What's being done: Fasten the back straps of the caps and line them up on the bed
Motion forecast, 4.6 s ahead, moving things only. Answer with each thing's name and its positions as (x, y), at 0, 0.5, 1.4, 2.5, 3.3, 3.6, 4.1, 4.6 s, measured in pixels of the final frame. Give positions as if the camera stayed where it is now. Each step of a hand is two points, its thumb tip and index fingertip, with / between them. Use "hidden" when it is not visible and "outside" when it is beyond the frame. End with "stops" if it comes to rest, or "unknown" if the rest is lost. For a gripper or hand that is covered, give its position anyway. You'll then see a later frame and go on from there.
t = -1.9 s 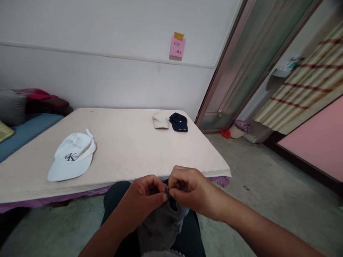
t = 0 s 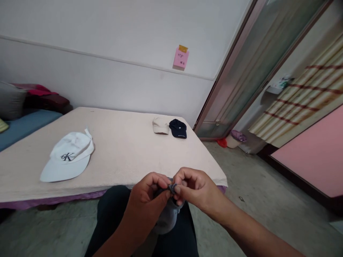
gray baseball cap with Always lettering: (166, 218) (168, 220) (165, 203) (155, 145) (152, 156) (153, 157) (153, 158) (155, 161)
left hand: (174, 189)/(167, 189) (171, 190)/(169, 192) (165, 168)/(161, 166) (154, 132)/(153, 135) (154, 142)/(153, 144) (155, 143)/(154, 145) (156, 144)/(155, 145) (158, 147)/(158, 148)
right hand: (171, 188)/(176, 188) (173, 189)/(179, 192) (175, 170)/(175, 170) (160, 128)/(159, 129) (155, 141)/(155, 140) (157, 143)/(156, 143) (158, 144)/(156, 143) (160, 149)/(158, 149)

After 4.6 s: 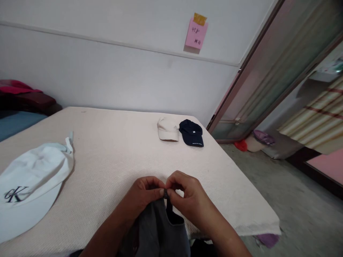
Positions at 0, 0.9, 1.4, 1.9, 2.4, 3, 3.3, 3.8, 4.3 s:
gray baseball cap with Always lettering: (161, 231) (154, 238) (155, 239) (155, 237) (155, 237) (155, 237) (155, 238) (158, 237) (161, 234)
left hand: (168, 190)/(166, 188) (171, 198)/(171, 199) (170, 197)/(170, 197) (170, 194)/(167, 195) (170, 194)/(166, 196) (172, 197)/(168, 196) (172, 198)/(168, 197) (170, 196)/(165, 200) (165, 191)/(160, 194)
right hand: (170, 190)/(168, 192) (175, 201)/(168, 197) (174, 200)/(169, 197) (172, 198)/(170, 194) (171, 195)/(171, 192) (172, 197)/(171, 192) (171, 196)/(171, 193) (169, 194)/(169, 192) (170, 201)/(164, 189)

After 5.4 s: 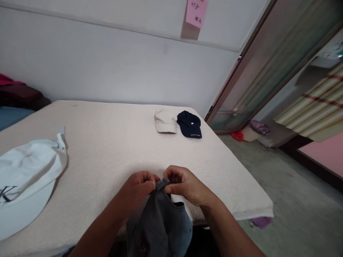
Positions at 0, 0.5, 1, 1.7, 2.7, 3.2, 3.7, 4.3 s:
gray baseball cap with Always lettering: (160, 226) (161, 225) (166, 225) (164, 212) (160, 195) (167, 185) (168, 181) (155, 184)
left hand: (157, 186)/(153, 188) (151, 187)/(152, 183) (162, 178)/(158, 191) (148, 167)/(149, 173) (129, 156)/(133, 149) (141, 167)/(149, 170) (146, 173)/(151, 169) (137, 167)/(137, 161)
right hand: (164, 190)/(164, 182) (162, 190)/(164, 182) (170, 189)/(168, 179) (177, 167)/(175, 168) (184, 170)/(177, 167) (178, 157)/(175, 155) (181, 155)/(179, 151) (172, 165)/(171, 169)

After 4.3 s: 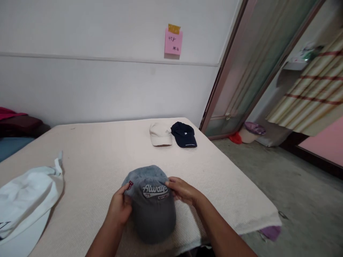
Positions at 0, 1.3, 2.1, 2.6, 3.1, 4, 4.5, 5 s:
gray baseball cap with Always lettering: (150, 203) (136, 175) (137, 135) stops
white baseball cap with CK logo: (25, 207) (25, 207) (25, 207) (25, 207) (25, 207) (25, 207) (23, 213) (21, 220)
left hand: (132, 186)/(132, 180) (122, 177)/(129, 171) (122, 185)/(124, 181) (119, 185)/(119, 182) (121, 184)/(120, 181) outside unknown
right hand: (167, 180)/(167, 184) (152, 172)/(153, 175) (146, 139)/(145, 140) (145, 143)/(144, 143) (145, 148)/(144, 149) (132, 195)/(133, 191) (129, 199)/(128, 196) (119, 209)/(119, 206)

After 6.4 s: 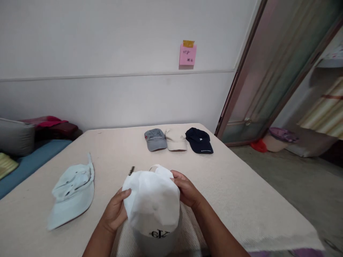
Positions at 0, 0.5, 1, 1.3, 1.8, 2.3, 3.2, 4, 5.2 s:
white baseball cap with CK logo: (152, 208) (156, 247) outside hidden hidden hidden hidden hidden hidden
left hand: (133, 188)/(138, 182) (116, 223)/(124, 213) unknown
right hand: (170, 179)/(165, 176) (189, 216)/(181, 208) unknown

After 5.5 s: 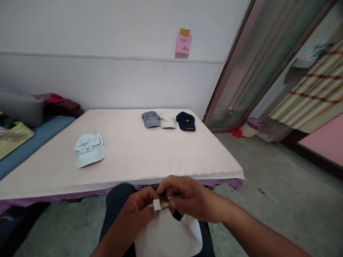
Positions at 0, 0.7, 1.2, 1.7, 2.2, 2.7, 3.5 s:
white baseball cap with CK logo: (167, 234) (165, 233) (171, 235) (173, 236) (172, 231) (159, 207) (201, 139)
left hand: (163, 206)/(158, 206) (158, 198)/(155, 209) (165, 198)/(164, 206) (167, 201)/(169, 209) (155, 193)/(157, 196) (139, 179)/(146, 185) (172, 165)/(174, 165)
right hand: (174, 204)/(159, 196) (169, 207)/(163, 200) (168, 209)/(167, 205) (171, 211)/(163, 205) (173, 209)/(165, 198) (208, 230)/(181, 204) (213, 142)/(211, 141)

